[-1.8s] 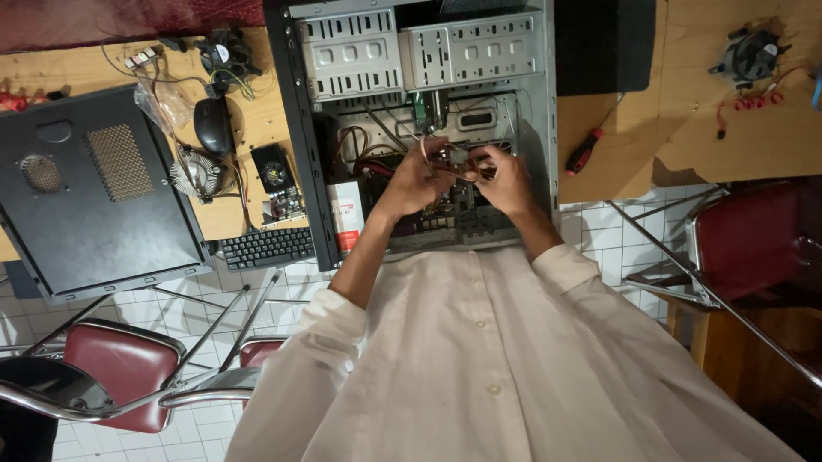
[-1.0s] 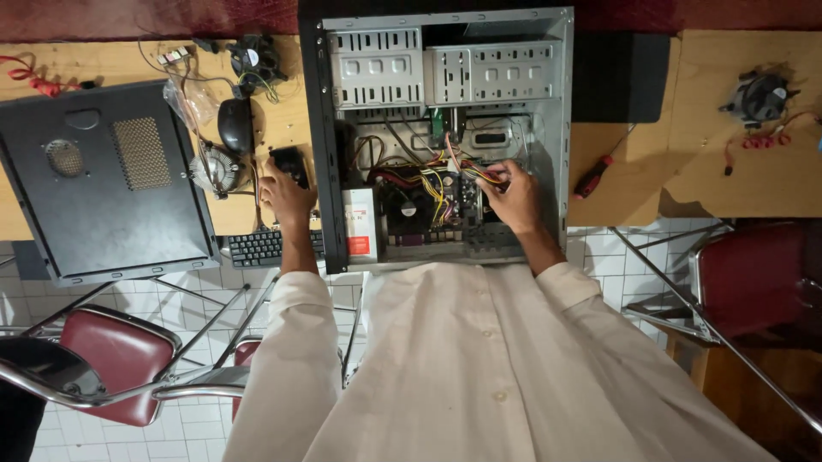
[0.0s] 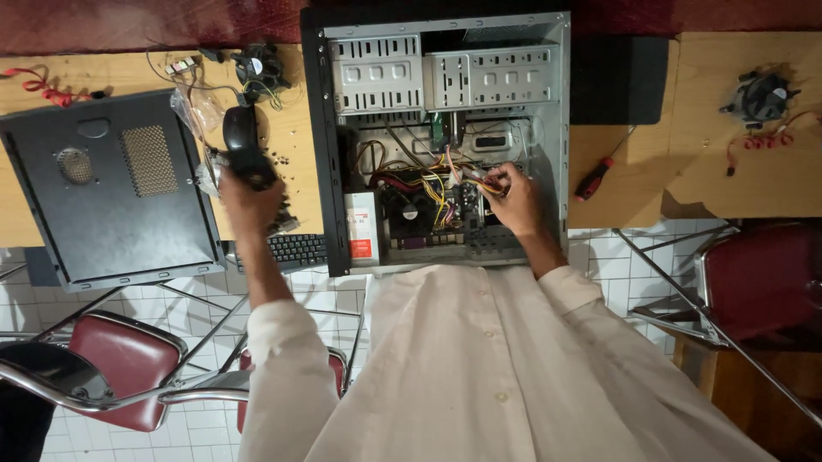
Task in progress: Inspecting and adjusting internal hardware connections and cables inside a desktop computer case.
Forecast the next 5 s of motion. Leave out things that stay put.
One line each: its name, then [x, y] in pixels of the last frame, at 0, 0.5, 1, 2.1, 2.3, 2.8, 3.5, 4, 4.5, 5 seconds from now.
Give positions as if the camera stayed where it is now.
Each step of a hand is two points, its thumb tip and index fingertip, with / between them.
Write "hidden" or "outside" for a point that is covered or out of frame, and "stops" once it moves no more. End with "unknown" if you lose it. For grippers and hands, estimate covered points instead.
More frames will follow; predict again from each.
black graphics card: [256, 180] [349, 149] [472, 130] [509, 181] [523, 181] [492, 191] [554, 198] [549, 206] [488, 206] [475, 206]
bundle of multicolored power cables: [452, 171] [456, 197] [456, 197] [456, 197] [456, 197] [466, 195] [480, 191] [457, 182] [469, 165] [475, 160]
left hand: [291, 184]/[249, 162] [343, 131]/[308, 111] [450, 111]/[403, 91] [500, 173]/[512, 143] [505, 179]/[512, 152] [481, 177]/[493, 152] [493, 208]/[499, 196] [452, 196]/[463, 187] [475, 170]/[486, 160] [479, 159]/[491, 150]
right hand: [480, 189]/[489, 177] [503, 180]/[499, 162] [499, 179]/[505, 165] [522, 183]/[509, 166] [534, 185]/[525, 168] [521, 215]/[511, 190] [558, 211]/[567, 189] [555, 215]/[555, 183] [500, 225]/[499, 206] [482, 208]/[489, 198]

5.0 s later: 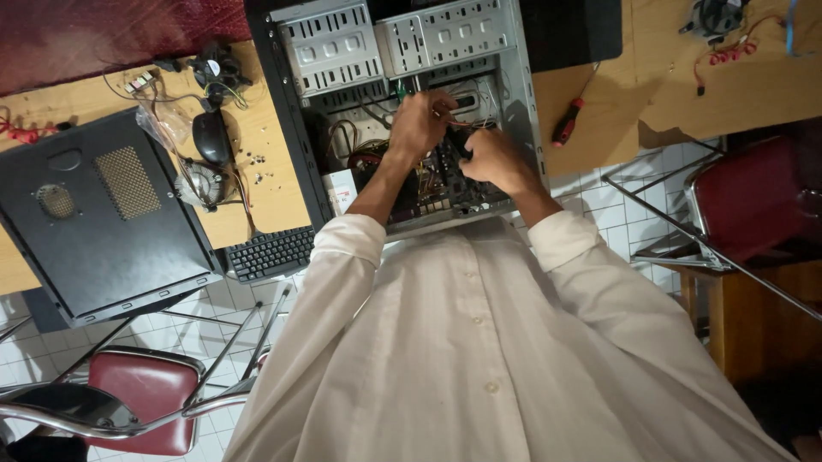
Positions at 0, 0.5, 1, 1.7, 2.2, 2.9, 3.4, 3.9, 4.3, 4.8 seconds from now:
bundle of multicolored power cables: [446, 121] [448, 124] [450, 127] [451, 127] [450, 127] [451, 128] [450, 136] [417, 150] stops
left hand: [448, 117]/[457, 105] [450, 121]/[462, 107] [448, 127]/[463, 113] [452, 128]/[464, 112] [449, 129]/[465, 115] [446, 133]/[465, 116] [459, 138]/[465, 123] [431, 244]/[419, 212] [419, 234]/[418, 225] [413, 230]/[413, 220]
right hand: [459, 165]/[466, 155] [453, 164]/[456, 158] [449, 175]/[460, 164] [448, 175]/[458, 166] [445, 177]/[456, 164] [449, 175]/[461, 162] [447, 176]/[456, 160] [443, 177]/[455, 163] [445, 177]/[456, 162] [444, 178]/[454, 168]

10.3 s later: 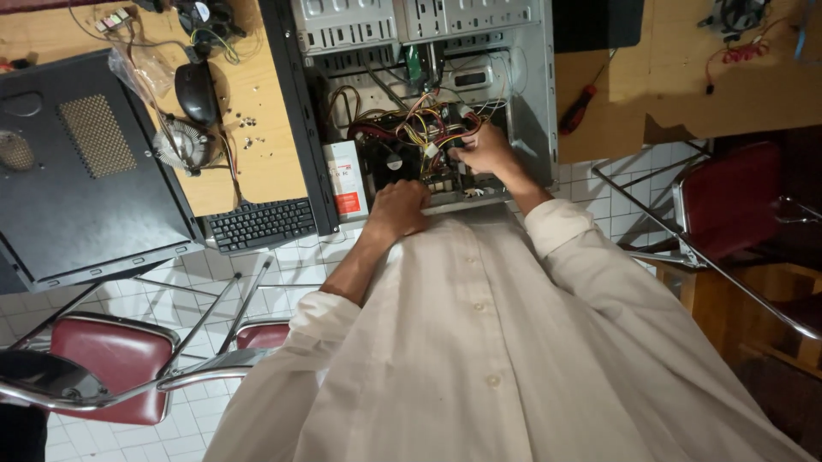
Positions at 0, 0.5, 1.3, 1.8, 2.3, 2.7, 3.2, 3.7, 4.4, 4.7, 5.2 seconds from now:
bundle of multicolored power cables: [424, 130] [424, 130] [424, 130] [424, 130] [424, 130] [447, 125] [448, 125] [445, 126] [441, 128] [444, 128] [447, 124]
left hand: [423, 216]/[423, 215] [423, 215]/[423, 216] [423, 217]/[426, 218] [422, 217]/[423, 217] [447, 220]/[456, 169] [455, 140]/[466, 110] [456, 134]/[457, 120] [455, 128]/[453, 114] [437, 124]/[440, 114] [456, 158]/[434, 147] [441, 131]/[442, 130]
right hand: [452, 150]/[458, 139] [462, 172]/[462, 161] [446, 166]/[455, 151] [452, 168]/[456, 154] [459, 193]/[468, 177] [466, 196]/[472, 177] [458, 182]/[461, 169] [468, 171]/[468, 167] [451, 167]/[465, 168] [453, 156]/[465, 164] [449, 149]/[457, 146]

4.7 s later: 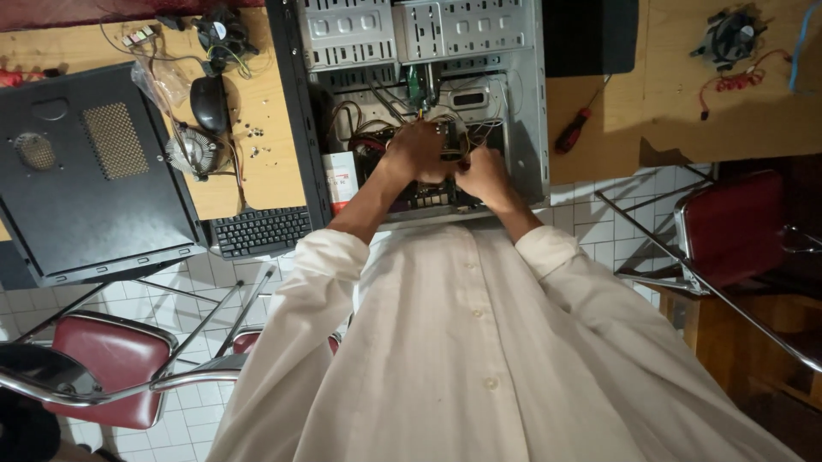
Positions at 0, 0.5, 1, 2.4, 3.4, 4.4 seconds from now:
left hand: [451, 169]/[431, 159] [436, 142]/[437, 141] [428, 134]/[435, 128] [427, 131]/[430, 133] [431, 130]/[438, 127] [444, 143]/[441, 133]
right hand: [449, 168]/[461, 176] [445, 160]/[453, 158] [446, 167]/[455, 153] [449, 162]/[454, 160] [455, 160]/[457, 160] [444, 182]/[453, 165]

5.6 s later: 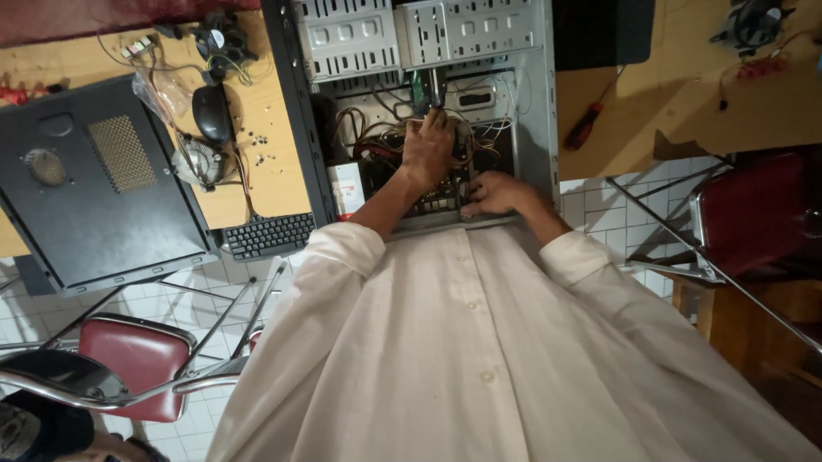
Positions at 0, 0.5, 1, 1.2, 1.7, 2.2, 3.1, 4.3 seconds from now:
bundle of multicolored power cables: [452, 142] [457, 143] [456, 141] [453, 143] [437, 153] [443, 142] stops
left hand: [454, 161]/[452, 125] [461, 182]/[452, 127] [459, 184]/[452, 133] [458, 186]/[456, 139] [417, 168]/[416, 141] [409, 172]/[409, 142] [393, 140]/[399, 120] [468, 213]/[483, 215]
right hand: [456, 212]/[470, 188] [459, 216]/[471, 203] [459, 218]/[471, 201] [476, 209]/[481, 195] [469, 172]/[477, 183] [506, 136]/[497, 146] [492, 148]/[483, 139] [483, 147]/[480, 149]

